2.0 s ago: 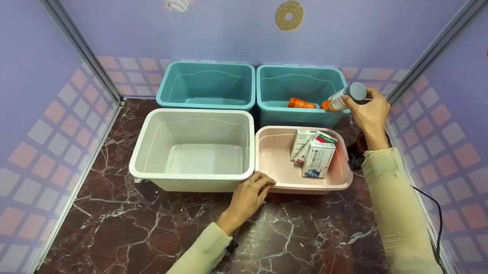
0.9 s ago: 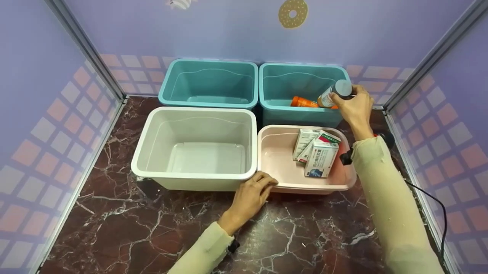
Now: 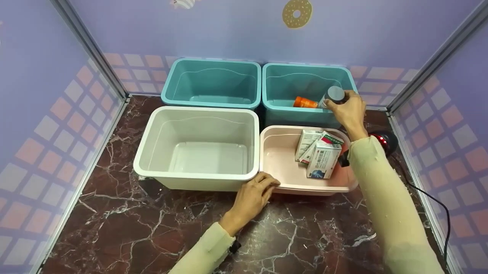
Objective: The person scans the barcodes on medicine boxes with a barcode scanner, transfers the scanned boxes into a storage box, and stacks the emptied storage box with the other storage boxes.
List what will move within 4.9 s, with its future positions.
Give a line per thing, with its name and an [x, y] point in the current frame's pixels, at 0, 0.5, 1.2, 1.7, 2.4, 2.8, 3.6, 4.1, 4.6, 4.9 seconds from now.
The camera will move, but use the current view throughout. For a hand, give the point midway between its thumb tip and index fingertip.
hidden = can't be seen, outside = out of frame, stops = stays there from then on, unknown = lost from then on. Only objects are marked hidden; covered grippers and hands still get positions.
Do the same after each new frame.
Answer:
white medicine bottle with gray cap: [331, 98] [329, 99] [299, 103] hidden hidden hidden hidden hidden hidden hidden
right hand: [330, 94] [329, 95] [333, 95] [337, 99] [339, 105] [339, 110] [340, 126] [337, 138] [335, 142] [334, 143]

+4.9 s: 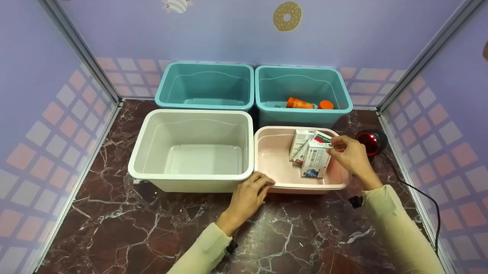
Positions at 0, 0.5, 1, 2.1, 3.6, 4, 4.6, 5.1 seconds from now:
white medicine box with blue figure: [316, 159] [313, 162] [312, 165] [312, 168] [318, 156] [324, 152] [337, 145] [354, 141]
right hand: [326, 143] [325, 146] [322, 149] [317, 159] [325, 150] [331, 145] [346, 137] [363, 134]

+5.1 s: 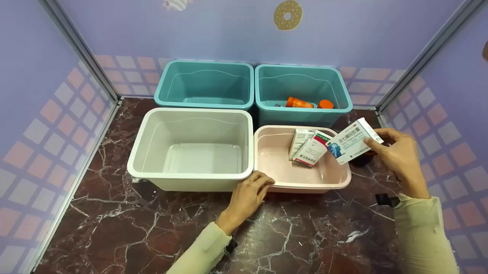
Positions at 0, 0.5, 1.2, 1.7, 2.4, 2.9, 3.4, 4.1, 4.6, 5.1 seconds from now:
white medicine box with blue figure: [354, 141] [367, 141] [375, 145] [370, 154] [367, 157] stops
right hand: [363, 133] [378, 133] [388, 139] [382, 147] [376, 150] [378, 150] [376, 152] [374, 150] [379, 151] [379, 152]

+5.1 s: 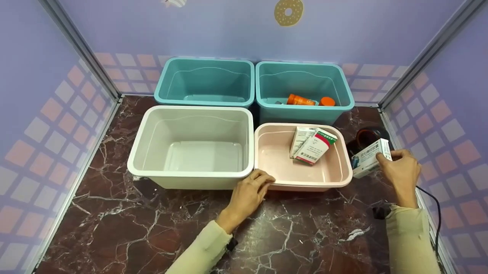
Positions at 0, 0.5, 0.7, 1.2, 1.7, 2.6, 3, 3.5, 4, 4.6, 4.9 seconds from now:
white medicine box with blue figure: [371, 158] [367, 157] [366, 156] [365, 153] [367, 151] [376, 133] [369, 125] [350, 119] [337, 115] [325, 108] [318, 106]
right hand: [382, 150] [377, 150] [376, 149] [375, 147] [377, 145] [389, 129] [384, 121] [363, 114] [350, 110] [337, 103] [331, 101]

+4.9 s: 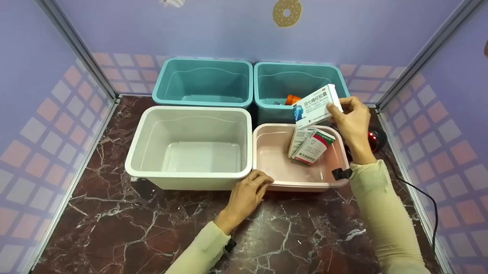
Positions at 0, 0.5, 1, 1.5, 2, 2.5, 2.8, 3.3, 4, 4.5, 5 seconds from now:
white medicine box with blue figure: [316, 107] [303, 101] [291, 98] [279, 93] [272, 90] [266, 86] [261, 85] [255, 84] [249, 84] [245, 86] [239, 91]
right hand: [329, 101] [315, 95] [303, 92] [290, 88] [282, 84] [276, 81] [271, 80] [266, 79] [259, 82] [252, 86] [250, 88]

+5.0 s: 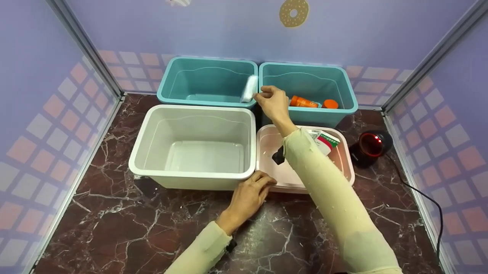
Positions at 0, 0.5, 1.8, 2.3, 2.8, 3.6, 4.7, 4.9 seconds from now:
right hand: [255, 89] [258, 92] [274, 101] [280, 105] [289, 109] [308, 118] [327, 128] [328, 130]

